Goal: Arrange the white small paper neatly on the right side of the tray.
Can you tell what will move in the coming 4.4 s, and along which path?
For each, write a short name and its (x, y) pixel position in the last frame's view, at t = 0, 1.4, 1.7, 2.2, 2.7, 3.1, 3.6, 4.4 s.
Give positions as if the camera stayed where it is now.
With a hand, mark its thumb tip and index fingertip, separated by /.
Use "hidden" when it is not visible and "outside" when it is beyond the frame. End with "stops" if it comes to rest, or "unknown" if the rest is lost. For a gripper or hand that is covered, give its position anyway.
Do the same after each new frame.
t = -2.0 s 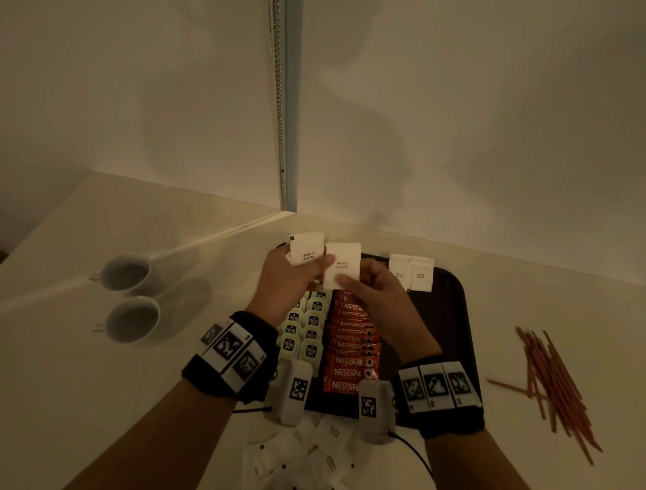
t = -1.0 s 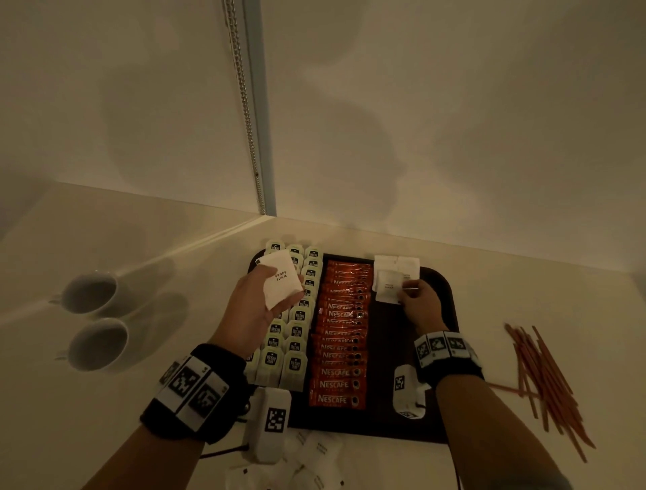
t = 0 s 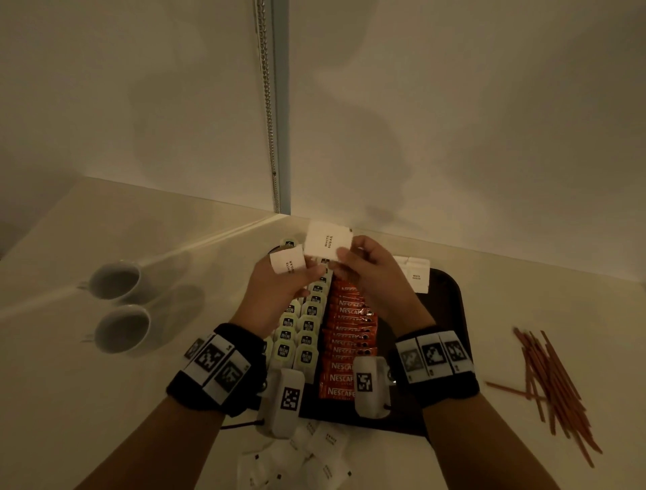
white sugar packet: (328, 240) (418, 287) stops
white sugar packet: (288, 262) (306, 264) (308, 259) (332, 264) (341, 264) (345, 264) (405, 291) hidden
left hand: (320, 267)/(312, 256) (294, 252)/(301, 246) (297, 260)/(298, 252) (331, 257)/(336, 246) (334, 255)/(340, 251) (335, 253)/(339, 248) (224, 341)/(238, 338) (129, 424)/(146, 420)
right hand: (341, 252)/(337, 248) (432, 293)/(432, 289) (430, 290)/(434, 290) (343, 266)/(339, 264) (352, 266)/(347, 261) (360, 267)/(352, 262) (415, 299)/(417, 296) (372, 312)/(374, 310)

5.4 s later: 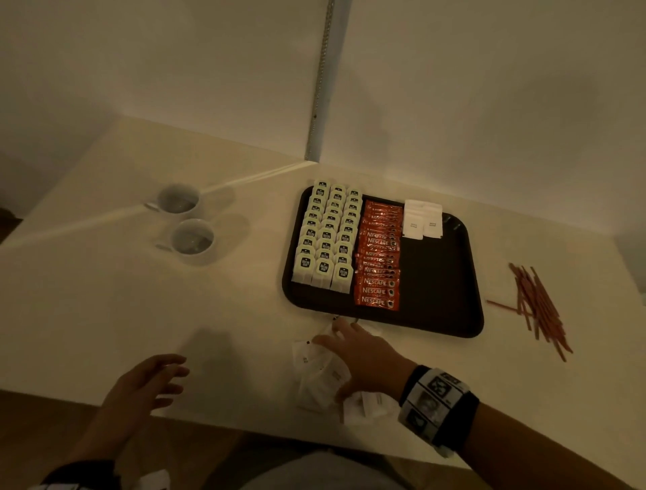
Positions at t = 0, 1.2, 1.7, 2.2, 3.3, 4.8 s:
small stack of white sugar packets: hidden hidden (356, 356) (366, 295) (366, 206) (345, 202)
white sugar packet: hidden hidden hidden hidden (394, 201) (435, 224)
left hand: (170, 369)/(186, 365) (175, 374)/(190, 370) (181, 367)/(196, 365) (294, 271)/(291, 276) (374, 193)/(379, 193) (338, 190)/(351, 183)
right hand: (338, 398)/(314, 337) (365, 393)/(339, 353) (364, 382)/(347, 360) (372, 301)/(360, 289) (390, 202)/(395, 186) (444, 235)/(444, 234)

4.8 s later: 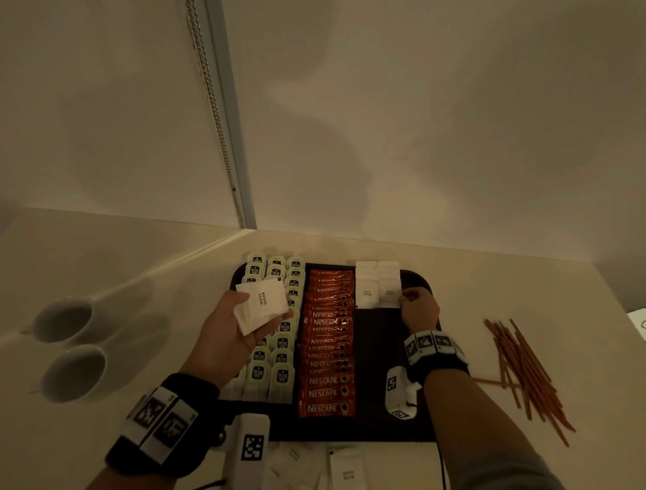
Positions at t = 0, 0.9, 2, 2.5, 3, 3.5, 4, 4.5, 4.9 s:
small stack of white sugar packets: (261, 304) (261, 286) (262, 303) (275, 301) (264, 287) (268, 294) (276, 295) (290, 290) (310, 288)
white sugar packet: hidden (299, 287) (368, 300) (367, 300) (367, 300) (367, 301) (367, 301) (367, 301) hidden
white sugar packet: hidden hidden hidden (302, 297) (304, 284) (397, 284) (391, 299) stops
left hand: (250, 292)/(268, 278) (291, 286)/(280, 270) (249, 279)/(278, 281) (290, 289)/(297, 287) (291, 284)/(287, 274) (268, 283)/(273, 276) (263, 276)/(276, 275) (288, 291)/(286, 275) (304, 286)/(303, 273)
right hand: (405, 298)/(406, 295) (310, 297)/(311, 283) (381, 306)/(386, 302) (312, 277)/(306, 277) (315, 296)/(311, 291) (410, 290)/(406, 286) (404, 301)/(405, 300) (368, 272)/(368, 273) (317, 299)/(312, 294)

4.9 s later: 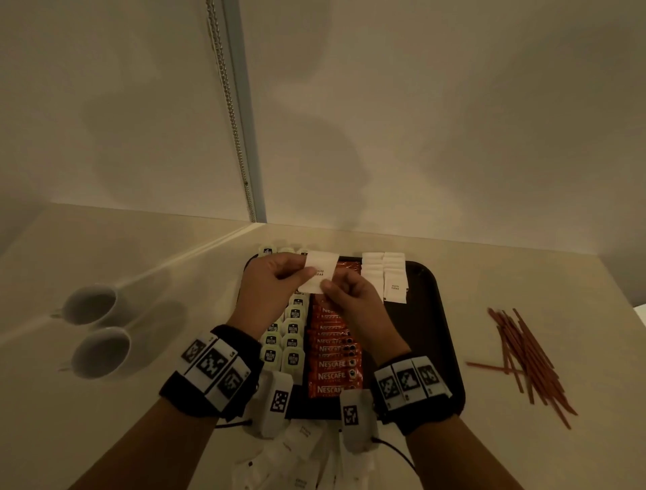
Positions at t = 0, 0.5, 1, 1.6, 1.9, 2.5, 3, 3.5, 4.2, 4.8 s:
small stack of white sugar packets: (319, 272) (389, 297) (373, 297) stops
bunch of white sugar packets: hidden hidden hidden hidden hidden (333, 484) (336, 479) (338, 417) (319, 320) (299, 295)
left hand: (313, 270)/(312, 258) (232, 342)/(245, 337) (115, 443)/(133, 440) outside outside outside outside (163, 426)/(177, 422) (323, 308)/(338, 301) (329, 299)/(322, 251)
right hand: (325, 283)/(321, 278) (392, 304)/(395, 301) (382, 301)/(389, 299) (337, 432)/(334, 408) outside/(339, 429) outside/(334, 432) outside/(339, 447) (337, 431)/(327, 388) (320, 303)/(327, 253) (360, 296)/(360, 268)

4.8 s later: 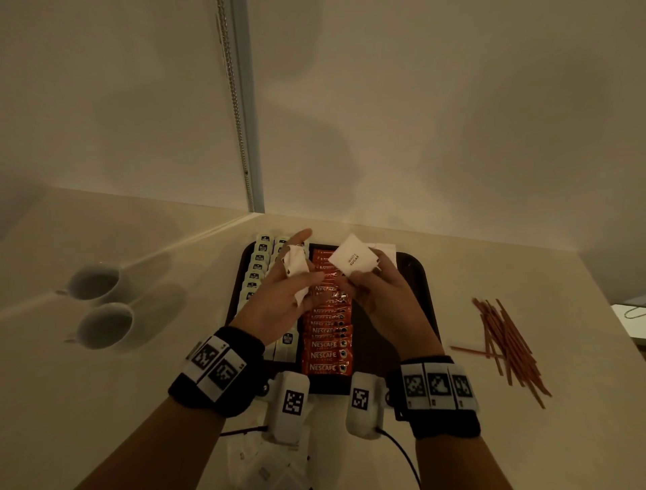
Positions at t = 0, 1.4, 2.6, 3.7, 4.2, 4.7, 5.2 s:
bunch of white sugar packets: (296, 271) (274, 279) (279, 255) (262, 272) (274, 267) (269, 250) (274, 248)
white sugar packet: (353, 257) (389, 284) (385, 277) stops
white sugar packet: hidden hidden (311, 269) (367, 291) stops
white sugar packet: hidden hidden hidden hidden hidden (309, 238) (306, 257)
left hand: (323, 274)/(318, 231) (273, 263)/(290, 250) (305, 263)/(298, 244) (260, 260)/(274, 254) (272, 255)/(281, 249) (301, 256)/(294, 243) (297, 253)/(289, 236)
right hand: (352, 274)/(352, 249) (399, 291)/(402, 287) (312, 278)/(311, 268) (375, 296)/(378, 293) (355, 264)/(358, 266) (323, 243)/(322, 246) (315, 268)/(307, 264)

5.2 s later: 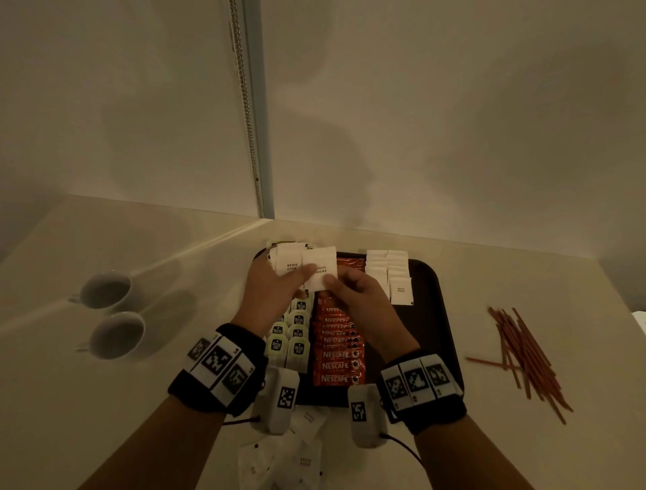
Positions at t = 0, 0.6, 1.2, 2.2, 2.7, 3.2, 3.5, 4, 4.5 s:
bunch of white sugar packets: (288, 259) (285, 281) (287, 281) (276, 261) (279, 277) (277, 281) (282, 279) (283, 269) (282, 265)
white sugar packet: (320, 268) (406, 299) (401, 295) stops
white sugar packet: hidden hidden hidden (314, 271) (370, 270) (380, 306) (377, 308) (377, 308) hidden
white sugar packet: hidden hidden hidden hidden hidden hidden hidden (316, 266) (315, 279)
left hand: (312, 264)/(303, 246) (277, 257)/(296, 255) (281, 269)/(295, 261) (303, 259)/(300, 249) (277, 252)/(297, 263) (262, 249)/(292, 264) (278, 267)/(299, 267) (314, 272)/(311, 260) (309, 263)/(306, 257)
right hand: (329, 279)/(321, 275) (416, 305)/(417, 303) (412, 299)/(419, 300) (323, 281)/(319, 277) (379, 284)/(375, 279) (390, 313)/(393, 310) (389, 310)/(395, 311) (323, 251)/(320, 251) (324, 285)/(321, 283)

